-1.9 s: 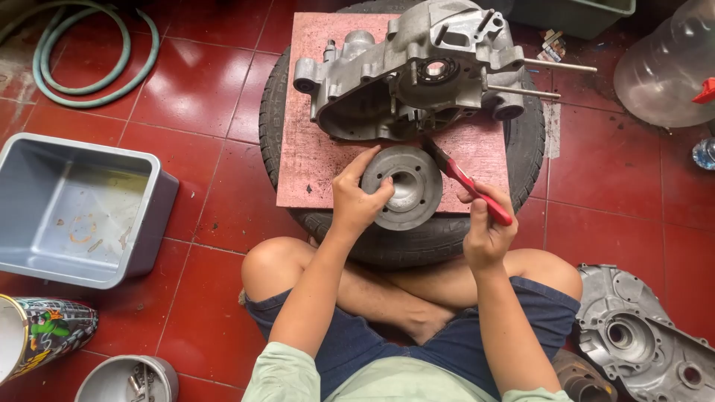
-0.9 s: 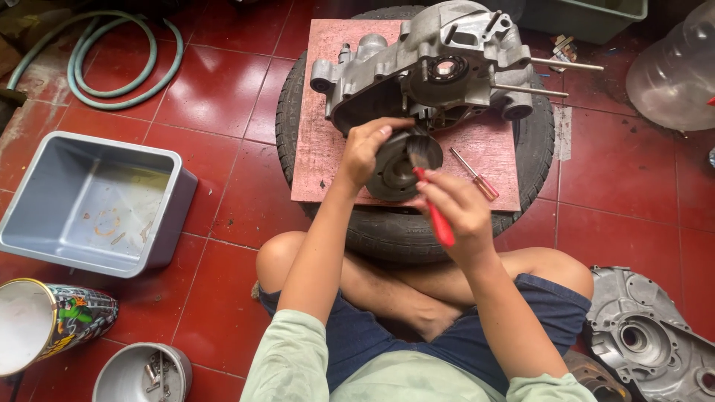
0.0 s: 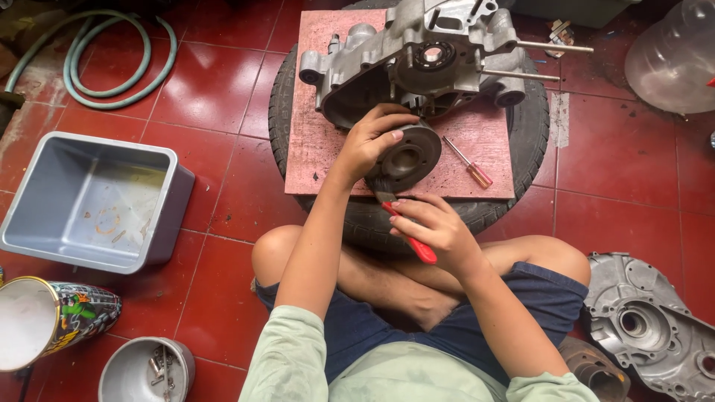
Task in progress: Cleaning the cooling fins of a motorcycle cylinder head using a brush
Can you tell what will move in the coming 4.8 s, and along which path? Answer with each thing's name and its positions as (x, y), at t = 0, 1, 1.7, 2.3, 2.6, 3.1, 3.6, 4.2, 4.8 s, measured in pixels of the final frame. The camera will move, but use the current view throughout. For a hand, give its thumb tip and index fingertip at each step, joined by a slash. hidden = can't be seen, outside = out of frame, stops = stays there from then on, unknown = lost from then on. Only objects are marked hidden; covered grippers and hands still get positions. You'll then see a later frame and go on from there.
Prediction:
red-handled paintbrush: (404, 224) (419, 201) (427, 198) (424, 186) (433, 185) (401, 216) (430, 199) (440, 197) (434, 209)
left hand: (401, 134)/(416, 119) (401, 119)/(410, 112) (386, 122)/(393, 108) (369, 120)/(395, 113) (391, 127)/(406, 113) (390, 116)/(411, 104) (390, 119)/(410, 108) (410, 123)/(414, 111) (390, 123)/(394, 109)
right hand: (392, 226)/(392, 220) (409, 205)/(407, 199) (415, 199)/(413, 194) (416, 191)/(412, 183) (421, 192)/(419, 184) (391, 218)/(390, 213) (414, 200)/(412, 193) (428, 199)/(427, 193) (418, 209)/(418, 203)

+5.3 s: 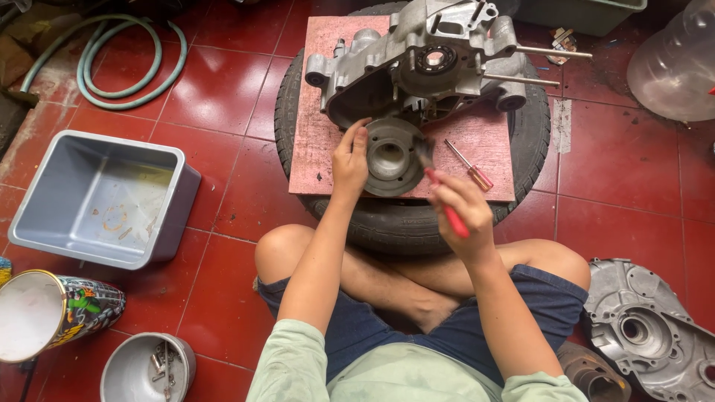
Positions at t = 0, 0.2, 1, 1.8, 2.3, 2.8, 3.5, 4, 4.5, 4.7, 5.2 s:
round finned metal cylinder head: (390, 156) (398, 161) (390, 161) (395, 163) (397, 167) (407, 169) (403, 167) (415, 169) (412, 166) (412, 169) (415, 175)
red-handled paintbrush: (439, 190) (437, 208) (435, 198) (422, 221) (436, 202) (439, 206) (432, 207) (456, 216) (454, 209) (469, 197) (477, 184)
left hand: (361, 130)/(370, 120) (375, 133)/(381, 122) (398, 139)/(378, 120) (388, 129)/(385, 121) (396, 135)/(394, 126) (411, 137)/(410, 133) (398, 132)/(404, 118) (429, 139)/(429, 127) (416, 136)/(415, 127) (415, 136)/(416, 130) (407, 130)/(430, 132)
right hand: (431, 196)/(431, 189) (428, 209)/(425, 202) (427, 205)/(425, 197) (409, 221)/(409, 216) (427, 209)/(425, 201) (426, 211)/(426, 204) (421, 211)/(419, 204) (446, 216)/(441, 212) (448, 205)/(448, 204) (480, 196)/(474, 193) (478, 183)/(477, 180)

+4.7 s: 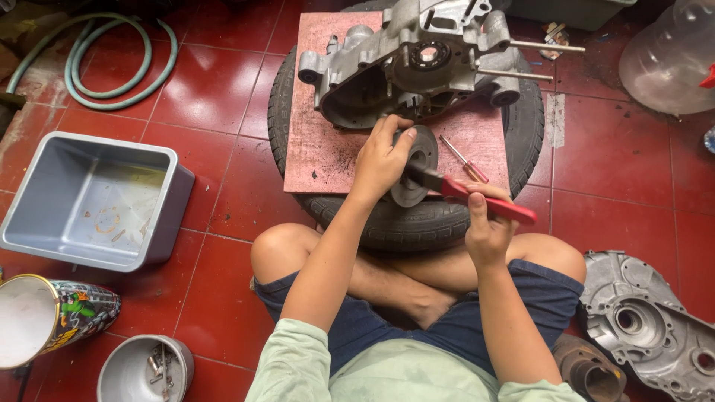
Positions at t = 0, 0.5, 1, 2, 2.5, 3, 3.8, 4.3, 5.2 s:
round finned metal cylinder head: (410, 165) (413, 171) (413, 171) (411, 168) (425, 174) (426, 173) (429, 171) (421, 166) (419, 166)
red-handled paintbrush: (467, 193) (475, 180) (438, 204) (469, 198) (487, 209) (482, 205) (492, 193) (492, 196) (482, 198)
left hand: (413, 132)/(413, 126) (404, 126)/(428, 128) (391, 126)/(425, 128) (416, 146)/(416, 130) (440, 147)/(421, 138) (431, 144)/(418, 156) (429, 149)/(439, 132) (411, 141)/(426, 130) (408, 142)/(421, 127)
right hand: (478, 192)/(472, 189) (476, 179)/(475, 176) (420, 208)/(419, 204) (456, 198)/(452, 189) (487, 216)/(483, 208) (477, 207)/(474, 205) (501, 183)/(496, 194) (503, 180)/(496, 190) (485, 180)/(480, 191)

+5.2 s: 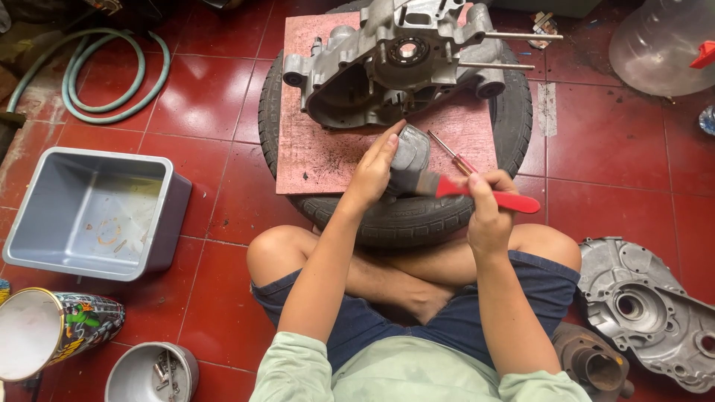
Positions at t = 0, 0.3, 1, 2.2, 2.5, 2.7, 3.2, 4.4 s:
round finned metal cylinder head: (406, 162) (403, 160) (394, 161) (389, 162) (396, 168) (394, 170) (385, 174) (383, 175)
red-handled paintbrush: (469, 191) (476, 183) (468, 171) (479, 177) (482, 170) (471, 160) (430, 160) (385, 125)
left hand: (393, 139)/(405, 123) (391, 140)/(399, 120) (377, 136)/(389, 127) (349, 130)/(368, 143) (358, 140)/(371, 152) (362, 141)/(364, 163) (350, 147)/(351, 165) (338, 157)/(367, 140)
right hand: (471, 173)/(467, 184) (484, 167)/(481, 183) (480, 165)/(475, 174) (483, 162)/(485, 172) (471, 152)/(479, 164) (451, 152)/(470, 155) (411, 153)/(424, 153) (364, 133)/(374, 128)

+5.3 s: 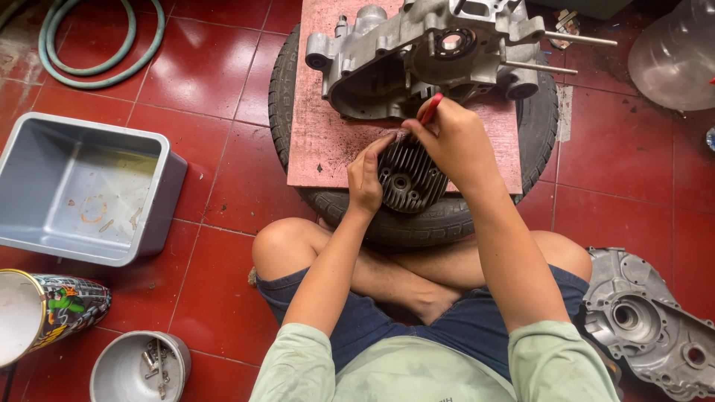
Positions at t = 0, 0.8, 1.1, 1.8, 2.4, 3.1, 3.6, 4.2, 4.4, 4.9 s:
red-handled paintbrush: (422, 121) (429, 142) (422, 152) (434, 154) (440, 153) (441, 145) (428, 176) (465, 138) (465, 137) (460, 142)
left hand: (367, 152)/(394, 138) (368, 153)/(396, 139) (368, 154)/(396, 140) (370, 154)/(398, 141) (371, 152)/(399, 140) (372, 153)/(400, 140) (376, 155)/(402, 140) (381, 152)/(386, 140) (381, 150)/(384, 146) (409, 163)/(397, 145)
right hand: (407, 126)/(422, 124) (408, 153)/(418, 146) (407, 151)/(417, 149) (410, 167)/(419, 158) (420, 169)/(428, 158) (419, 158)/(428, 150) (411, 189)/(416, 182) (446, 133)/(457, 133) (439, 138)/(452, 135) (440, 146)/(450, 140)

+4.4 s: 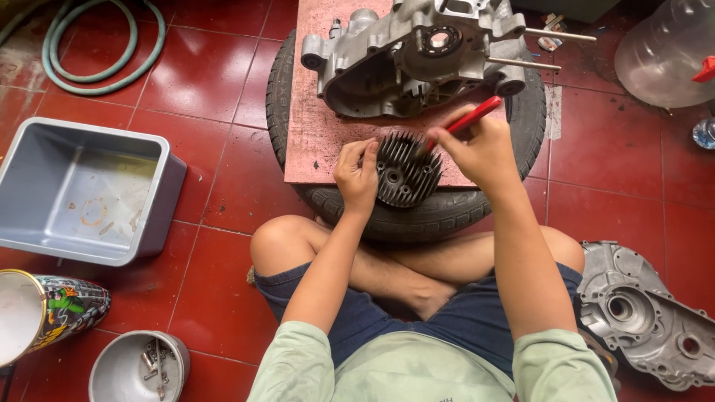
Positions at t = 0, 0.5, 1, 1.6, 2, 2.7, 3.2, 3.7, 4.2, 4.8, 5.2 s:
red-handled paintbrush: (452, 128) (447, 133) (457, 115) (459, 125) (460, 132) (462, 135) (459, 143) (446, 154) (455, 141) (453, 149) (459, 150)
left hand: (373, 145)/(375, 141) (401, 157)/(388, 139) (399, 154)/(386, 139) (401, 126)/(398, 122) (378, 127)/(400, 126) stops
right hand: (428, 131)/(440, 127) (428, 138)/(438, 132) (441, 114)/(456, 114) (437, 126)/(461, 133) (438, 127)/(460, 138) (450, 128)/(466, 139) (439, 142)/(450, 141) (426, 153)/(441, 155) (436, 141)/(452, 148) (435, 147)/(451, 155) (442, 148)/(458, 162)

